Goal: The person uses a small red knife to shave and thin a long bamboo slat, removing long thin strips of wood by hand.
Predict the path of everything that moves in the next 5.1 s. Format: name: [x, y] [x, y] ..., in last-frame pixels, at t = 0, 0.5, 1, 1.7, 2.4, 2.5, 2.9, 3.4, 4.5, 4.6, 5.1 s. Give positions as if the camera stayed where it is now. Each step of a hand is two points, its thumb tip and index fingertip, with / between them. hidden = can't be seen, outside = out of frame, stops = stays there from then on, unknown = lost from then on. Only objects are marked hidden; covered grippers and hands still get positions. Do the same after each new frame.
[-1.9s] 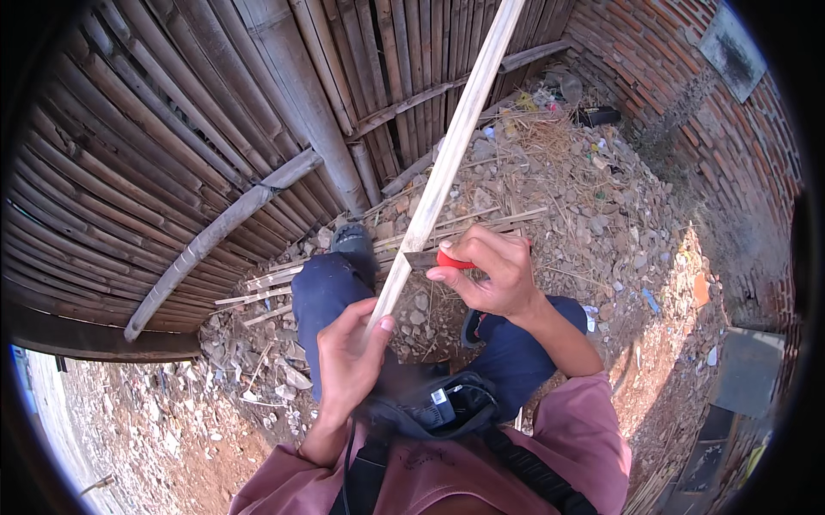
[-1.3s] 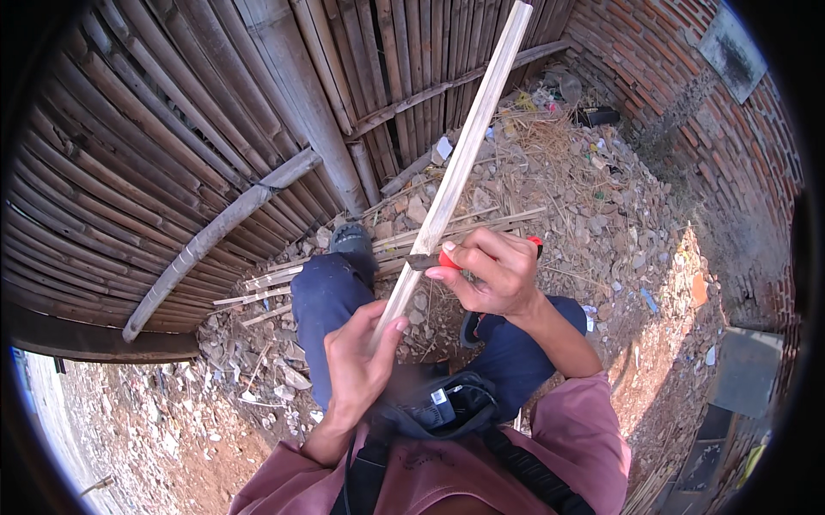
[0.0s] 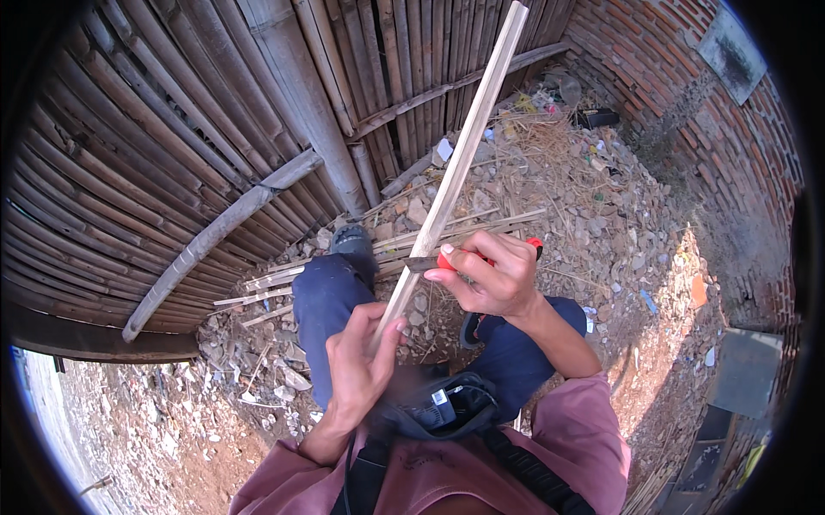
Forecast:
long pale bamboo slat: [447, 192] [455, 193] [434, 185] [466, 187] [475, 163] [476, 162] [469, 160] [458, 159] [450, 166] [449, 167] [463, 190]
small red utility knife: [464, 259] [472, 259] [536, 196] [509, 203] [487, 207] [478, 225] [474, 228] [472, 215] [456, 234] [455, 233] [544, 142]
left hand: [398, 320]/[392, 310] [395, 322]/[387, 313] [378, 334]/[375, 331] [425, 299]/[413, 308] [435, 235]/[449, 255] [435, 240]/[447, 256] [435, 258]/[424, 258] [424, 249]/[418, 251] [413, 256]/[419, 272] [413, 260]/[417, 268] [421, 275]/[415, 289]
right hand: [430, 277]/[447, 254] [436, 273]/[454, 254] [539, 178]/[524, 165] [475, 197]/[468, 180] [463, 220]/[484, 197] [455, 240]/[477, 214] [446, 247]/[469, 225] [445, 230]/[462, 212] [441, 252]/[445, 225] [442, 248]/[445, 224] [527, 136]/[537, 131]

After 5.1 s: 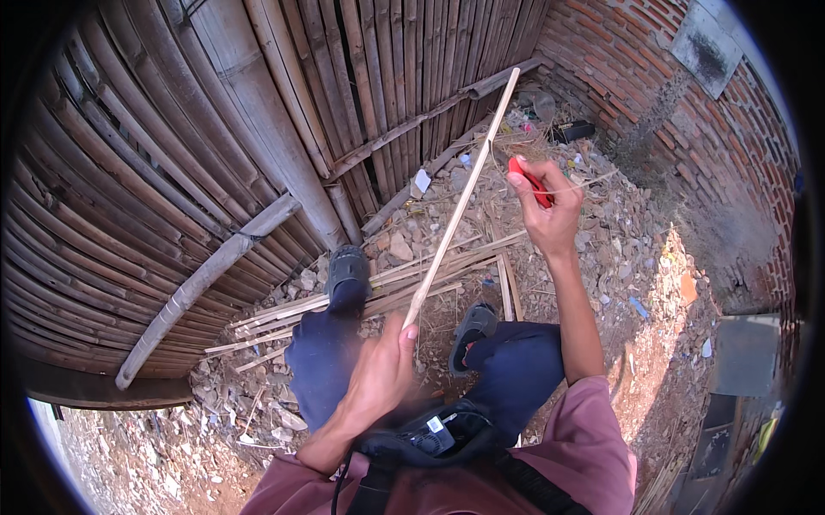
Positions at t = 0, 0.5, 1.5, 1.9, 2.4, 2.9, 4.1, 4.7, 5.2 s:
small red utility knife: [526, 179] [514, 171] [462, 274] [448, 297] [451, 277] [508, 117] [448, 301] [527, 188] [460, 285]
left hand: [410, 325]/[405, 338] [408, 330]/[401, 338] [407, 328]/[402, 337] [406, 327]/[402, 332] [408, 327]/[395, 327] [408, 329]/[395, 329] [408, 329]/[404, 329] [414, 343]/[406, 342] [414, 338]/[408, 340]
right hand: [509, 175]/[519, 167] [502, 175]/[511, 163] [445, 290]/[456, 264] [430, 312]/[442, 286] [436, 290]/[447, 266] [496, 116]/[501, 112] [427, 314]/[442, 296] [513, 186]/[519, 190] [442, 298]/[457, 284]

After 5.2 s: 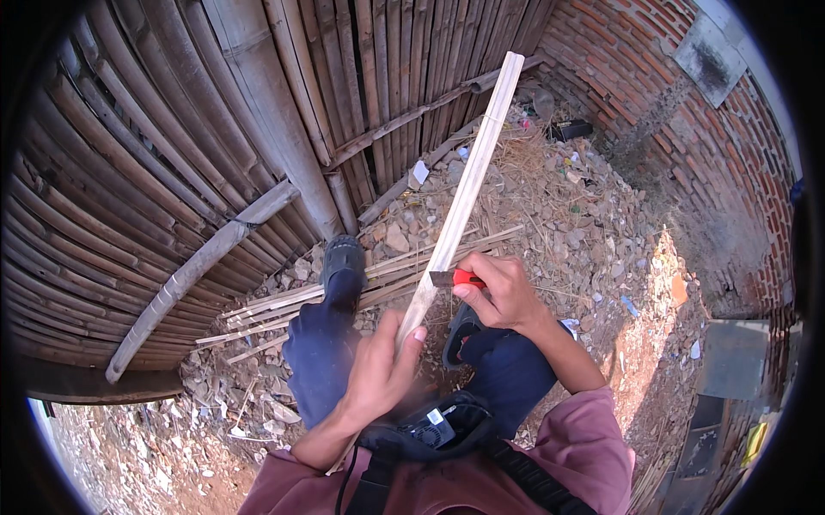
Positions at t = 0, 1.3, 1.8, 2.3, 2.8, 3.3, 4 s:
long pale bamboo slat: [452, 229] [464, 238] [470, 256] [447, 219] [445, 224] [444, 225] [460, 280]
small red utility knife: [467, 278] [545, 131] [566, 102] [550, 147] [453, 291] [455, 284] [548, 188]
left hand: [420, 331]/[413, 333] [422, 340]/[414, 346] [418, 361]/[410, 365] [408, 338]/[405, 346] [406, 324]/[406, 335] [409, 324]/[402, 325] [407, 379]/[397, 381]
right hand: [449, 291]/[463, 277] [536, 130]/[541, 137] [559, 91]/[559, 102] [539, 147]/[547, 153] [432, 308]/[451, 289] [432, 297]/[455, 282] [542, 183]/[548, 188]

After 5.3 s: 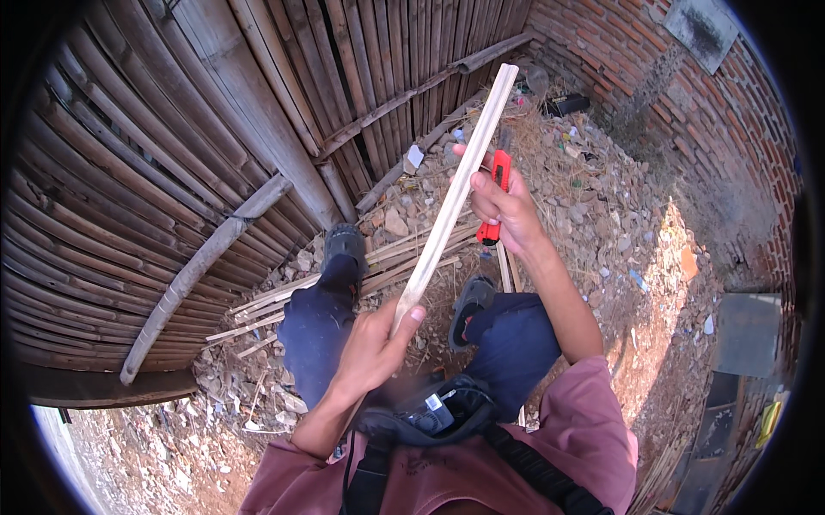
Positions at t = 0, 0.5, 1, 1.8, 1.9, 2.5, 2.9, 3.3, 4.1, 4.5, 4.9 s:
long pale bamboo slat: [443, 224] [442, 225] [441, 222] [428, 214] [428, 214] [423, 215] [418, 223] [417, 221] [418, 222] [408, 217] [410, 222]
small red utility knife: [496, 191] [501, 190] [489, 203] [433, 285] [432, 287] [436, 275] [564, 170] [434, 283] [434, 281] [422, 286] [438, 268]
left hand: [415, 307]/[408, 325] [423, 314]/[410, 313] [415, 312]/[406, 306] [398, 308]/[406, 301] [398, 309]/[406, 302] [399, 306]/[404, 299] [395, 308]/[401, 312] [393, 305]/[404, 317] [395, 308]/[400, 313] [395, 306]/[392, 306] [394, 306]/[391, 302]
right hand: [474, 175]/[458, 154] [472, 178]/[460, 156] [450, 203]/[444, 190] [407, 311]/[432, 281] [407, 313]/[430, 282] [405, 299]/[436, 274] [562, 154]/[555, 174] [407, 306]/[439, 281] [404, 305]/[436, 281] [395, 306]/[424, 291] [406, 285]/[440, 268]

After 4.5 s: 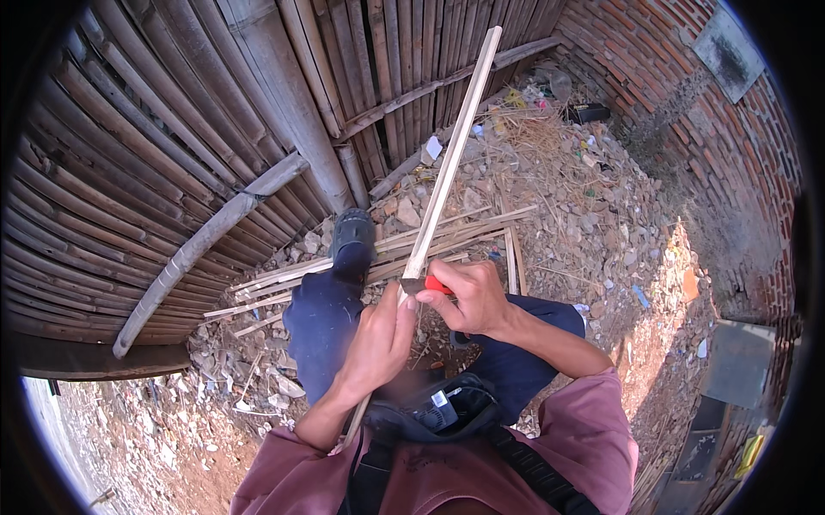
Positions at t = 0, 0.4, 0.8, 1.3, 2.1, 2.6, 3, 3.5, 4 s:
long pale bamboo slat: [433, 211] [434, 216] [441, 220] [436, 216] [434, 217] [438, 220] [441, 224] [440, 223] [458, 249]
small red utility knife: [441, 283] [459, 266] [455, 268] [453, 275] [449, 279] [499, 205] [459, 274] [449, 278] [542, 171]
left hand: [412, 301]/[408, 300] [409, 300]/[406, 296] [417, 302]/[410, 302] [417, 304]/[408, 299] [412, 303]/[409, 304] [406, 308]/[409, 316] [407, 305]/[414, 324] [406, 307]/[410, 332] [418, 327]/[416, 343]
right hand: [412, 302]/[441, 288] [425, 281]/[460, 266] [434, 287]/[451, 269] [423, 291]/[452, 274] [422, 295]/[453, 278] [482, 202]/[500, 215] [433, 292]/[461, 272] [419, 299]/[451, 275] [538, 167]/[532, 187]

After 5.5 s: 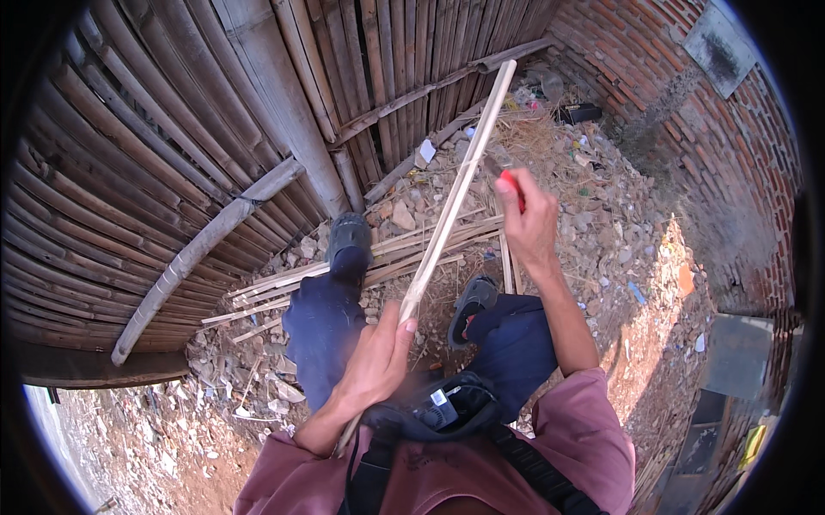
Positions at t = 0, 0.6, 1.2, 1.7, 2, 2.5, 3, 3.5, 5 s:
long pale bamboo slat: [441, 230] [464, 224] [438, 210] [436, 213] [436, 213] [435, 213] [440, 215] [436, 214] [450, 229]
small red utility knife: [511, 184] [503, 216] [473, 242] [442, 286] [442, 284] [446, 279] [551, 156] [447, 271] [502, 196]
left hand: [409, 320]/[402, 323] [422, 319]/[408, 318] [415, 303]/[405, 308] [409, 304]/[403, 305] [412, 304]/[403, 303] [413, 303]/[402, 303] [404, 310]/[397, 309] [411, 303]/[402, 304] [411, 332]/[401, 331]
right hand: [493, 181]/[504, 195] [476, 223]/[461, 200] [463, 257]/[460, 247] [420, 308]/[444, 284] [420, 308]/[446, 284] [420, 300]/[449, 276] [537, 162]/[535, 183] [423, 291]/[450, 271] [488, 201]/[498, 199]

